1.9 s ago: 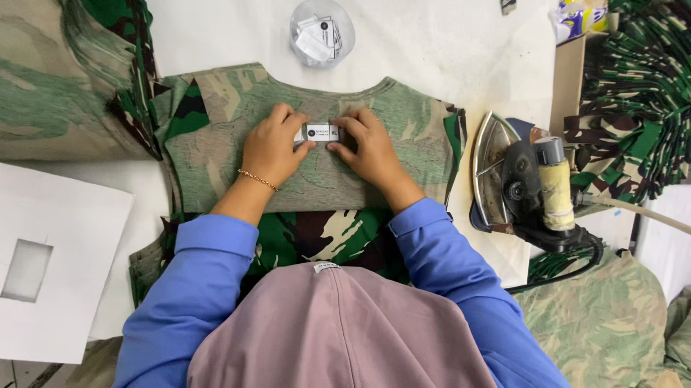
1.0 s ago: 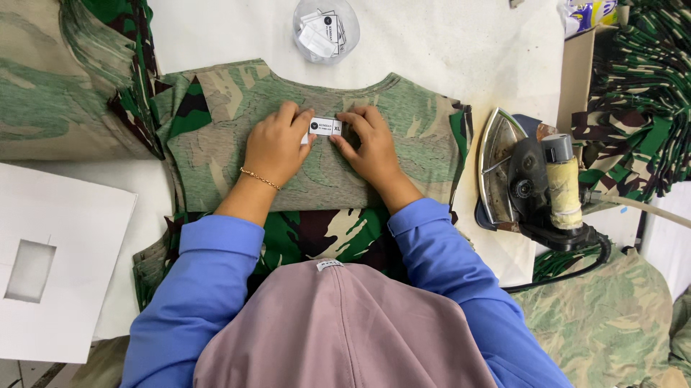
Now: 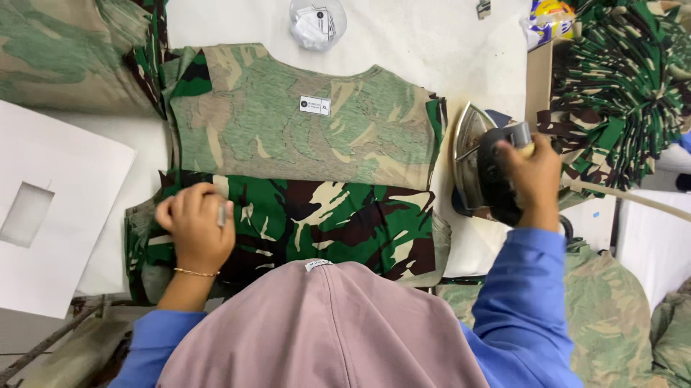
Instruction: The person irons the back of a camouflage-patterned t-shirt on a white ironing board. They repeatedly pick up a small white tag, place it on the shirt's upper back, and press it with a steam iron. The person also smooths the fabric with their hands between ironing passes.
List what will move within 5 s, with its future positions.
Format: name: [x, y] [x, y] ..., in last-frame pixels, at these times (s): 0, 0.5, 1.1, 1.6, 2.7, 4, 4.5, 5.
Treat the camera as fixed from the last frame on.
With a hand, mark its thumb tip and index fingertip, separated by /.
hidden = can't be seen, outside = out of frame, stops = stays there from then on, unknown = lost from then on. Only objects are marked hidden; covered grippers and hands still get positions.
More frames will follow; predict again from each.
steam iron: [499, 167] [379, 138] [431, 147] [499, 168] stops
bunch of white size tags: [222, 214] [238, 221] [238, 215] [232, 218] [306, 273] [222, 255] [212, 112] [218, 46]
camouflage t-shirt panel: [308, 224] [308, 224] [308, 224] [308, 224] [296, 200] [305, 201] [313, 154] [312, 136]
left hand: [229, 201]/[221, 207] [242, 206]/[234, 208] [238, 206]/[231, 205] [241, 207]/[228, 210] [315, 272]/[316, 262] [224, 258]/[227, 251] [218, 111]/[220, 104] [226, 45]/[223, 50]
right hand: [493, 147]/[515, 143] [358, 123]/[384, 104] [415, 120]/[445, 119] [499, 139]/[537, 119] [348, 278]/[361, 268] [392, 265]/[394, 256] [406, 139]/[406, 132] [403, 87]/[407, 84]

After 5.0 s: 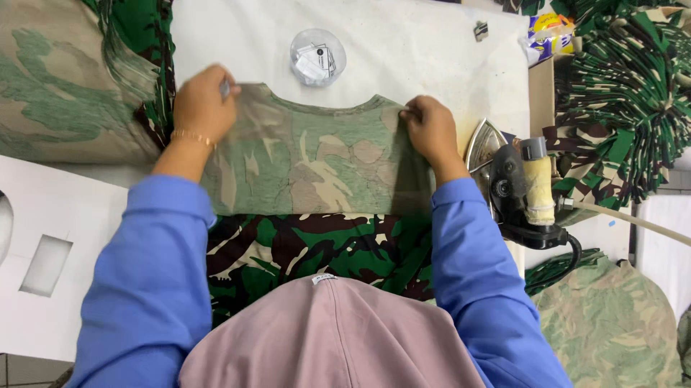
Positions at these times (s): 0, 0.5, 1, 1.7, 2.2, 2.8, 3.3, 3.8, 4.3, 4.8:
bunch of white size tags: [225, 89] [239, 96] [195, 259] [202, 226] [166, 302] [162, 243] [210, 217] [229, 275] [223, 323] [297, 322]
camouflage t-shirt panel: [318, 162] [320, 158] [322, 235] [310, 245] [324, 287] [327, 248] [320, 229] [311, 228] [309, 259] [309, 256]
stack of camouflage t-shirt panels: [322, 248] [322, 248] [322, 248] [309, 297] [323, 316] [322, 308] [317, 294] [312, 297] [307, 279] [313, 255]
left hand: [232, 87]/[229, 93] [260, 103]/[244, 95] [222, 264]/[212, 258] [208, 259]/[198, 225] [172, 305]/[178, 279] [180, 249]/[171, 229] [208, 224]/[208, 202] [218, 268]/[222, 267] [217, 316]/[230, 303] [304, 323]/[308, 309]
right hand: [406, 114]/[410, 112] [392, 118]/[399, 114] [428, 266]/[436, 257] [412, 257]/[414, 221] [450, 295]/[462, 280] [452, 246]/[469, 229] [417, 232]/[432, 209] [414, 268]/[397, 258] [411, 322]/[398, 298] [373, 312]/[382, 308]

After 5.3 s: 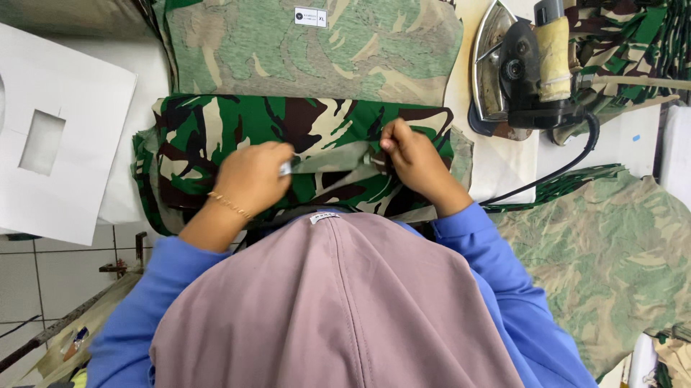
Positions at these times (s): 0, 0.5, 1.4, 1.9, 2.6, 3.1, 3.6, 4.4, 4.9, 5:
bunch of white size tags: [285, 168] [204, 155] outside outside [248, 75] [287, 76] [278, 80] [258, 101] [306, 156] [305, 162]
camouflage t-shirt panel: [313, 140] [307, 137] [310, 49] [310, 52] [308, 46] [317, 50] [314, 46] stops
left hand: [286, 174]/[287, 167] [201, 154]/[215, 139] outside outside [244, 77]/[248, 63] [289, 83]/[295, 65] [283, 87]/[288, 74] [279, 92]/[279, 72] [313, 142]/[323, 102] [314, 148]/[324, 110]
right hand: [379, 142]/[384, 140] [363, 178]/[360, 162] outside/[408, 2] [408, 3]/outside [358, 74]/[347, 41] [372, 95]/[371, 56] [351, 38]/outside [363, 87]/[359, 75] [311, 151]/[313, 109] [312, 158]/[314, 118]

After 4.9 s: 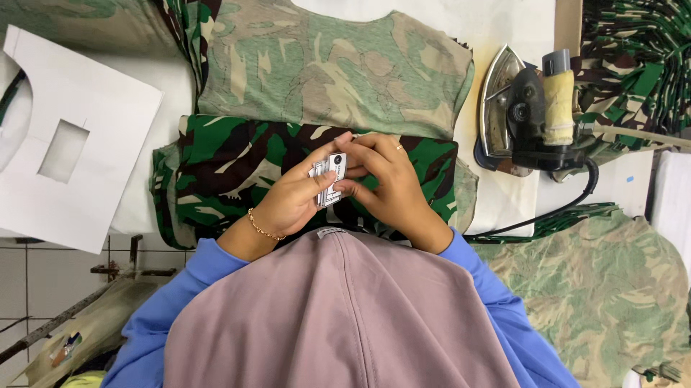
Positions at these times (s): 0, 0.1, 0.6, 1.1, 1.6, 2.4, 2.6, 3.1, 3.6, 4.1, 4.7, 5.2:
steam iron: [527, 113] [527, 113] [527, 113] [527, 113] [527, 113] [527, 113] [527, 113] [527, 113] [525, 123] [365, 58] [471, 100] [514, 123]
small white size tag: [337, 167] [337, 173] [357, 154] [329, 56] [335, 53] stops
bunch of white size tags: [325, 184] [324, 190] [296, 181] [307, 55] [312, 54] [312, 52] [312, 51] [244, 59] [268, 154] [267, 150] stops
left hand: [334, 172]/[345, 135] [335, 178]/[345, 142] [305, 168]/[312, 153] [322, 65]/[313, 44] [320, 65]/[320, 41] [320, 63]/[320, 41] [320, 64]/[320, 41] [249, 62]/[246, 37] [272, 143]/[272, 135] [269, 144]/[268, 134] [267, 139]/[264, 130] [271, 144]/[264, 136]
right hand: [332, 182]/[338, 144] [333, 189]/[339, 153] [357, 149]/[357, 139] [327, 48]/[330, 39] [343, 55]/[341, 39] [340, 60]/[341, 41] [338, 59]/[341, 42] [424, 85]/[431, 54] [522, 93]/[549, 86] [332, 25]/[356, 7] [460, 40]/[482, 50] [408, 132]/[428, 93]

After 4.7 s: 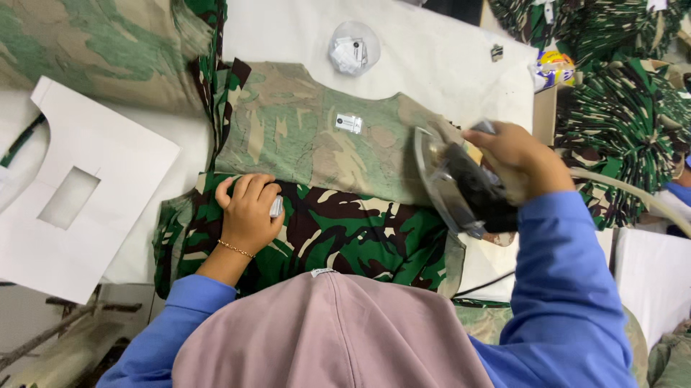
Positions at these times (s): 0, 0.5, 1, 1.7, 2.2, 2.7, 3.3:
steam iron: [466, 181] [500, 201] stops
bunch of white size tags: [276, 206] [276, 203] [291, 285] [10, 195] [1, 172] outside [14, 180]
left hand: [278, 199]/[277, 192] [280, 202]/[275, 196] [294, 271]/[301, 258] [26, 187]/[7, 183] [5, 175]/outside outside [18, 166]/outside
right hand: [461, 134]/[477, 141] [408, 203]/[430, 172] [329, 260]/[333, 221] [333, 273]/[346, 274] [335, 267]/[345, 271] stops

